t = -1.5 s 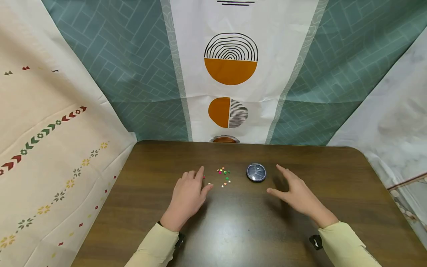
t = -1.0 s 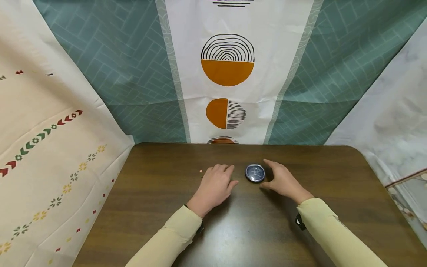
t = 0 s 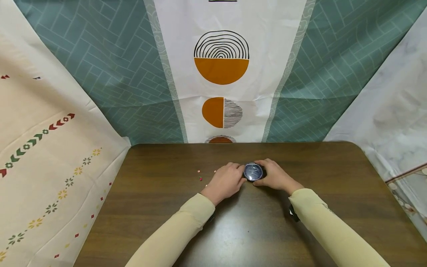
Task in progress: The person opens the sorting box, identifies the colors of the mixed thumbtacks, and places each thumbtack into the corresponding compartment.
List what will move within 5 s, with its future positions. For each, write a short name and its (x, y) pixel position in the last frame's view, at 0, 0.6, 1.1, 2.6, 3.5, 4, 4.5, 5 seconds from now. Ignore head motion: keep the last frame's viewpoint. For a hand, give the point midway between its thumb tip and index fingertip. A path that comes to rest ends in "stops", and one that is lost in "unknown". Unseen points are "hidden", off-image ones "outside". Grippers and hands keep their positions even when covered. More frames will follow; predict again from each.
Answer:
left hand: (243, 175) (250, 175) (250, 177) (248, 178) (250, 167) (250, 165) (250, 163) (248, 157)

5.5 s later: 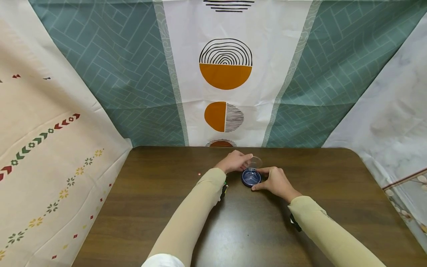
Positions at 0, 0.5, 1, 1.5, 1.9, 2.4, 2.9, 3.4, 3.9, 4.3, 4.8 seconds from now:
peach thumbtack: (199, 174) (199, 174) (199, 174) (199, 174) (199, 175) (200, 174) (200, 175) (201, 172) (218, 162) (238, 166) (244, 172)
left hand: (250, 160) (243, 155) (214, 153) (198, 171) (198, 175) (198, 176) (197, 176) (199, 172) (218, 163) (237, 168) (244, 173)

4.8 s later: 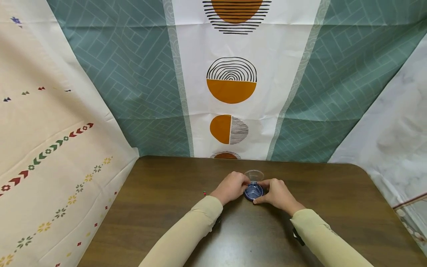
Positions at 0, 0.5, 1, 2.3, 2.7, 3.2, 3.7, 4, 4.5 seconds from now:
red thumbtack: (205, 194) (205, 194) hidden (206, 194) (208, 192) (211, 188) (215, 181) (225, 176) (241, 179)
left hand: (247, 186) (247, 185) (230, 168) (205, 195) (206, 194) (209, 190) (215, 181) (224, 177) (240, 181)

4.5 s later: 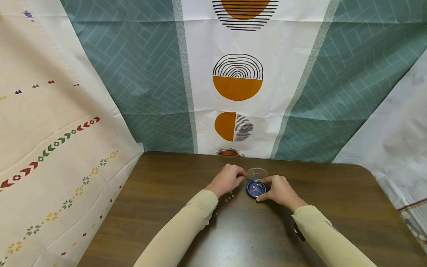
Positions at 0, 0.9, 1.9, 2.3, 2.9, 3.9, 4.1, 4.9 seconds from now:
red thumbtack: (245, 177) (252, 184) (253, 190) stops
left hand: (243, 178) (250, 185) (232, 166) (227, 173) (227, 182) stops

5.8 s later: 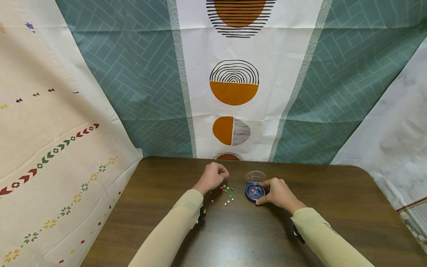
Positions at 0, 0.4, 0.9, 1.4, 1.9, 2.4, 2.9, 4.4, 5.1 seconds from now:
light pink thumbtack: (227, 176) (232, 174) (243, 176) (248, 182) (249, 187) (250, 191) stops
left hand: (226, 175) (231, 172) (242, 175) (247, 182) (248, 188) (236, 175) (216, 185) (219, 189) (217, 185)

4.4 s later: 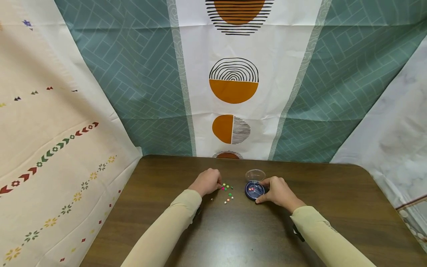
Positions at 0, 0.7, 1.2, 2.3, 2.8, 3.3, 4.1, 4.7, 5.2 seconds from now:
pink thumbtack: (220, 185) (220, 183) (219, 181) (236, 173) (247, 180) (249, 185) (252, 191) stops
left hand: (219, 188) (217, 184) (217, 179) (236, 172) (246, 182) (247, 185) (233, 171) (219, 185) (221, 189)

